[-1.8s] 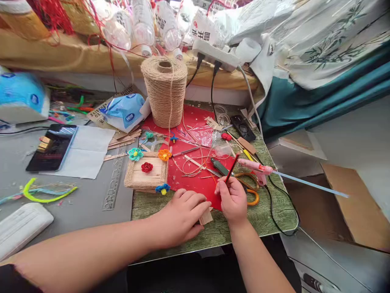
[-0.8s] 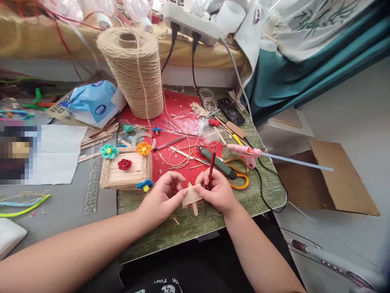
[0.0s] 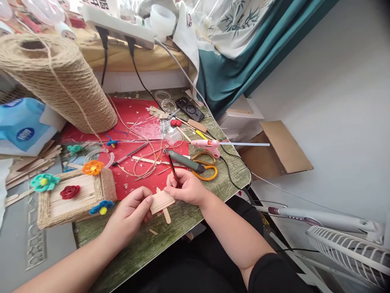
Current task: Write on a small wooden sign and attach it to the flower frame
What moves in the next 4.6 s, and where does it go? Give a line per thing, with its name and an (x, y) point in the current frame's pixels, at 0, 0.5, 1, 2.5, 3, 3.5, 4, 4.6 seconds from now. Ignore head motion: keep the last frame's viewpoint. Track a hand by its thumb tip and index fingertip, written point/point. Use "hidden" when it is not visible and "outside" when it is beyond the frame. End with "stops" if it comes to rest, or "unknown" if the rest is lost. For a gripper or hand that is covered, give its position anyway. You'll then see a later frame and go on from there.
red pencil: (173, 169) (175, 167) (173, 169) hidden hidden (191, 227) (183, 171) (183, 175)
small wooden sign: (161, 201) (164, 200) (163, 202) (164, 191) (164, 191) (164, 191) (164, 191) (161, 191)
left hand: (155, 196)/(151, 207) (154, 197)/(155, 205) (155, 198)/(153, 205) (163, 230)/(163, 233) (163, 231)/(163, 235) (164, 234)/(166, 235) (165, 238)/(160, 237) (159, 214)/(166, 202)

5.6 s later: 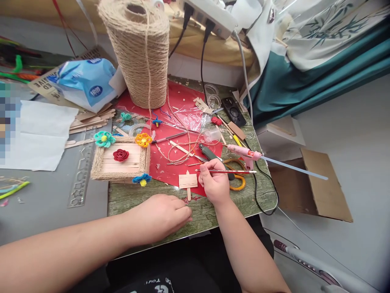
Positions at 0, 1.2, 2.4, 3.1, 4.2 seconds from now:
red pencil: (227, 172) (234, 173) (220, 183) (224, 195) (230, 188)
left hand: (188, 219)/(183, 219) (186, 204)/(186, 197) (184, 208)/(185, 186) (185, 224)/(188, 221) (181, 231)/(180, 229)
right hand: (201, 166)/(205, 170) (210, 164)/(211, 169) (195, 172)/(195, 170) (209, 173)/(213, 171) (205, 171)/(214, 168)

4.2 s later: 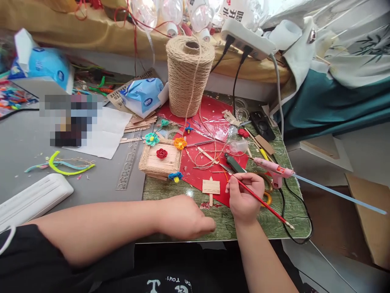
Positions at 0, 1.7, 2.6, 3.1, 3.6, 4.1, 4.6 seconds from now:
red pencil: (259, 199) (271, 198) (268, 202) (262, 200) (260, 200) (275, 204) (267, 191)
left hand: (204, 231)/(202, 230) (207, 256)/(207, 248) (214, 235)/(205, 229) (211, 235)/(210, 236) (210, 247)/(206, 244) (212, 203)/(219, 199) (214, 226)/(226, 209)
right hand: (232, 178)/(242, 177) (242, 177)/(241, 176) (255, 174)/(249, 172) (245, 174)/(243, 172) (242, 174)/(240, 173) (255, 176)/(242, 171) (246, 174)/(237, 174)

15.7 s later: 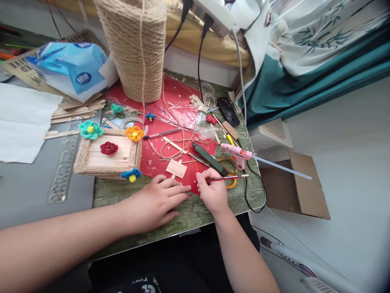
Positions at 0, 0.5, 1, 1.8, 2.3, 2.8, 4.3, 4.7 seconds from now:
red pencil: (222, 178) (236, 181) (243, 190) (206, 199) (207, 194) (210, 193) (213, 258) (207, 244)
left hand: (178, 212)/(190, 199) (178, 210)/(188, 210) (176, 200)/(185, 199) (180, 210)/(192, 199) (179, 210)/(192, 198) (179, 210)/(191, 198) (181, 229)/(192, 219) (179, 215)/(183, 214)
right hand: (198, 174)/(201, 183) (217, 172)/(220, 180) (223, 171)/(222, 173) (205, 180)/(199, 175) (205, 178)/(201, 179) (205, 179)/(204, 182) (189, 221)/(190, 225) (185, 213)/(185, 215)

